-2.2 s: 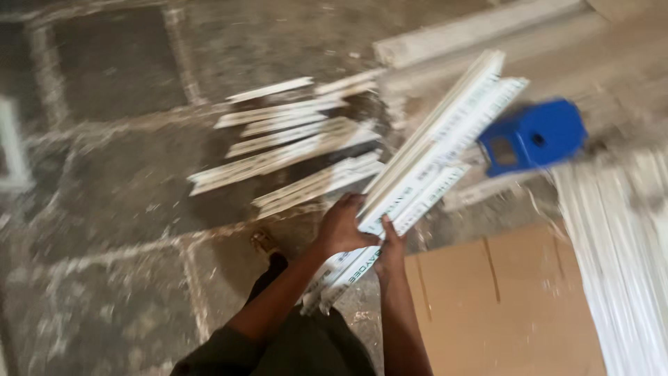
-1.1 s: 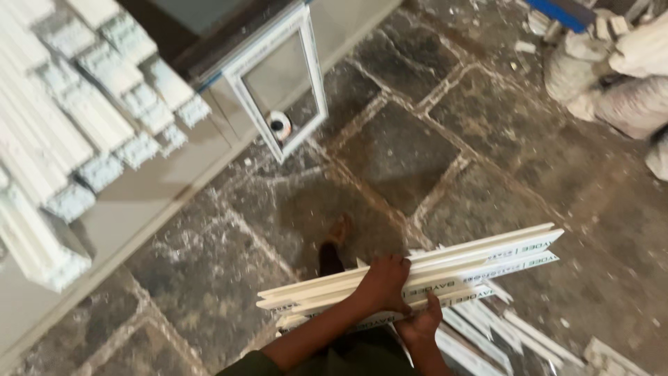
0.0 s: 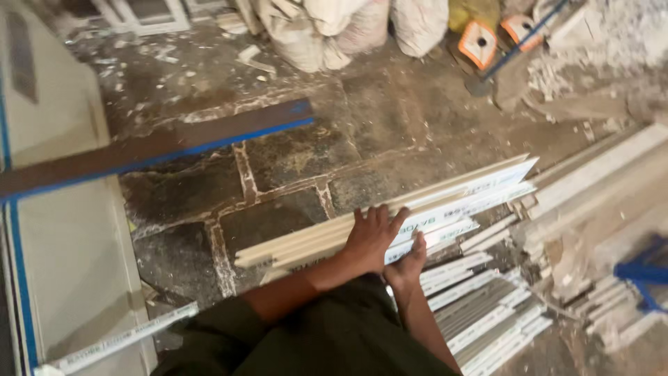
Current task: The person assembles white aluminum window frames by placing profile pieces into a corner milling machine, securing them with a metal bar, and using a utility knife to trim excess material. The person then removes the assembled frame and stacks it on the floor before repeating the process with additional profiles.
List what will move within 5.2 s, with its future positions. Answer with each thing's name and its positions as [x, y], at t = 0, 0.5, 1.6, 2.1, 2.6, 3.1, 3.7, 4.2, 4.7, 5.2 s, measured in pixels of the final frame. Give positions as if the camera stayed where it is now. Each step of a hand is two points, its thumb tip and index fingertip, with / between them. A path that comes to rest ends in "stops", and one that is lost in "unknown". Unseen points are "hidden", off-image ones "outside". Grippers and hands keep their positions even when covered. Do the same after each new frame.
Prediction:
long white mitred profile: [407, 227] [470, 133] [394, 5] outside outside outside outside outside outside outside
long white mitred profile: [391, 212] [464, 107] outside outside outside outside outside outside outside outside
short white mitred profile: [381, 254] [440, 139] [370, 19] outside outside outside outside outside outside outside
short white mitred profile: [365, 242] [433, 129] [362, 20] outside outside outside outside outside outside outside
left hand: [384, 263]/[405, 208] [429, 156]/[460, 101] [376, 10]/outside outside outside outside outside outside outside outside
right hand: [421, 234]/[400, 218] [492, 151]/[457, 132] [380, 41]/[374, 26] outside outside outside outside/[2, 2] outside outside outside

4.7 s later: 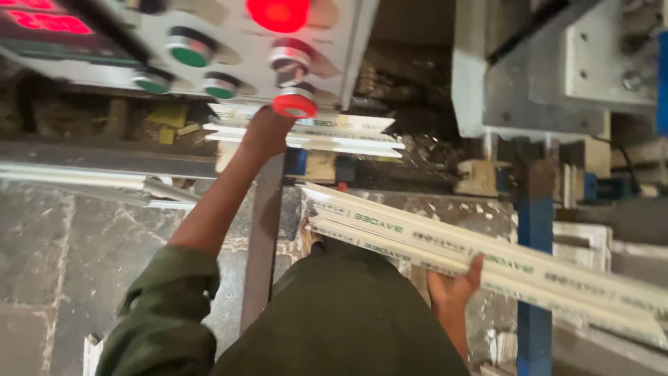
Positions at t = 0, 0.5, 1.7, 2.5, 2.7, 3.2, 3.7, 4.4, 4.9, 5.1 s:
long white mitred profile: [485, 257] [413, 222] [379, 194] [367, 204] [355, 211] [278, 277] [269, 302] [231, 320] [321, 185] [361, 142]
long white mitred profile: [480, 280] [445, 248] [499, 149] [511, 137] [505, 137] [540, 140] stops
left hand: [283, 134]/[298, 115] [418, 261]/[402, 213] [344, 286]/[320, 258] [335, 296]/[311, 266] [328, 299]/[304, 274] outside/[279, 362] outside [275, 332]/[211, 274] [252, 280]/[244, 282] [255, 278]/[238, 279]
right hand: [480, 259]/[465, 238] [443, 236]/[419, 222] [535, 132]/[570, 151] [537, 123]/[550, 133] [550, 117]/[578, 126] [354, 216]/[354, 214] [291, 251]/[301, 246] [291, 291]/[256, 259] [380, 178]/[366, 154] [416, 148]/[404, 120]

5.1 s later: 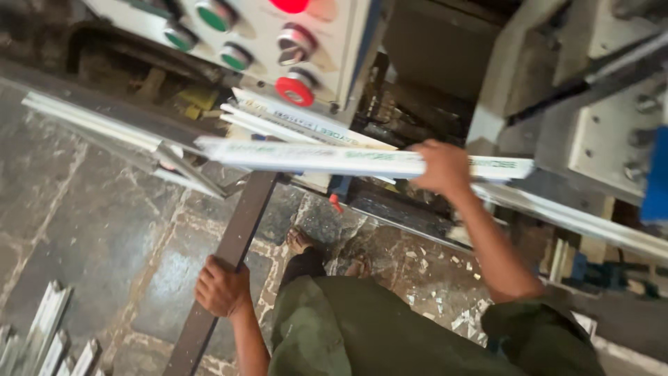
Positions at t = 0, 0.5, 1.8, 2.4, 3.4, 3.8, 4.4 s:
long white mitred profile: [365, 161] [399, 108] [443, 39] [452, 41] [442, 24] [453, 36] [452, 39]
left hand: [228, 264]/[211, 258] [204, 254]/[180, 248] [197, 249]/[165, 258] [223, 243]/[186, 243] [194, 96]/[101, 42] [151, 173]/[152, 166] [191, 208]/[188, 226]
right hand: [415, 180]/[411, 152] [459, 150]/[471, 126] [461, 58]/[482, 30] [469, 65]/[486, 36] [452, 68]/[495, 13] [447, 74]/[487, 31] [440, 81]/[485, 37]

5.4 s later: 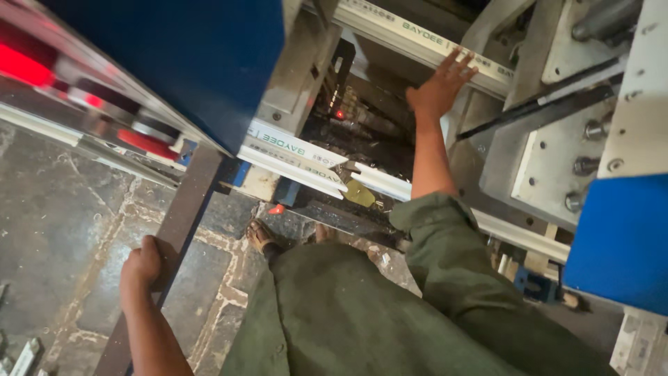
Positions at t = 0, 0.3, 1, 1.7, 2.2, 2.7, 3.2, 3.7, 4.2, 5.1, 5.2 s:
long white mitred profile: [423, 44] [425, 43] [435, 64] stops
short white mitred profile: [287, 170] [287, 170] [287, 170] [287, 170] [287, 170] [287, 170] [248, 161] [218, 207] [184, 207] [421, 262] [453, 272]
left hand: [146, 234]/[146, 253] [154, 241]/[155, 259] [150, 232]/[154, 252] [146, 230]/[147, 247] [144, 228]/[137, 247] [140, 230]/[140, 250] [158, 234]/[167, 252] [163, 229]/[135, 205] [155, 249]/[161, 209] [406, 287]/[399, 262] [435, 295]/[428, 278]
right hand: [406, 89]/[460, 48] [411, 89]/[467, 52] [326, 136]/[325, 130] [266, 224]/[264, 221] [256, 236]/[247, 214] [264, 241]/[262, 222] [295, 170]/[288, 148] [283, 242]/[275, 213] [275, 193]/[248, 214] [363, 312]/[405, 298] [393, 320]/[415, 312]

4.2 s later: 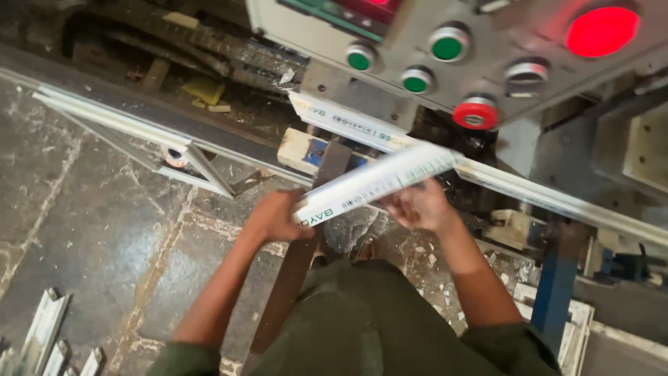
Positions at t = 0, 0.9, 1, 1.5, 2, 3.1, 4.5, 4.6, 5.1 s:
short white mitred profile: [376, 185] [558, 231] [584, 238] [623, 232] [631, 226] [617, 233] [595, 221] stops
left hand: [309, 232]/[306, 199] [523, 263]/[507, 243] [550, 270]/[534, 257] [568, 260]/[553, 243] [459, 268]/[449, 265] outside [460, 308]/[460, 296] [453, 311]/[455, 299] [421, 297]/[420, 291]
right hand: [411, 180]/[386, 200] [496, 284]/[532, 270] [522, 290]/[541, 282] [582, 273]/[595, 263] [595, 240]/[617, 241] [602, 240]/[627, 246] [593, 236]/[630, 250] [589, 236]/[627, 250] [590, 236]/[636, 251]

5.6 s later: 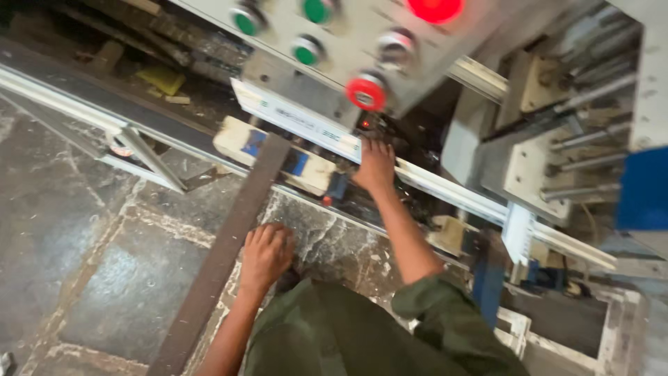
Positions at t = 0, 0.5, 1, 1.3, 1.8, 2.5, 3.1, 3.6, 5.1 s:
short white mitred profile: [308, 123] [315, 152] [335, 170] [292, 138] [275, 111] [274, 109] [265, 106] [261, 107] [294, 100]
left hand: [290, 240]/[288, 231] [275, 201]/[267, 185] [332, 256]/[321, 202] [285, 204]/[271, 181] [275, 141]/[265, 133] [279, 140]/[266, 132] [282, 141]/[267, 141] [280, 140]/[265, 139] [279, 145]/[268, 133]
right hand: [353, 171]/[367, 139] [379, 191]/[365, 180] [350, 215]/[330, 217] [304, 169]/[298, 164] [273, 172]/[283, 146] [260, 141]/[315, 61] [259, 94]/[337, 20] [253, 96]/[322, 28] [212, 76]/[306, 17]

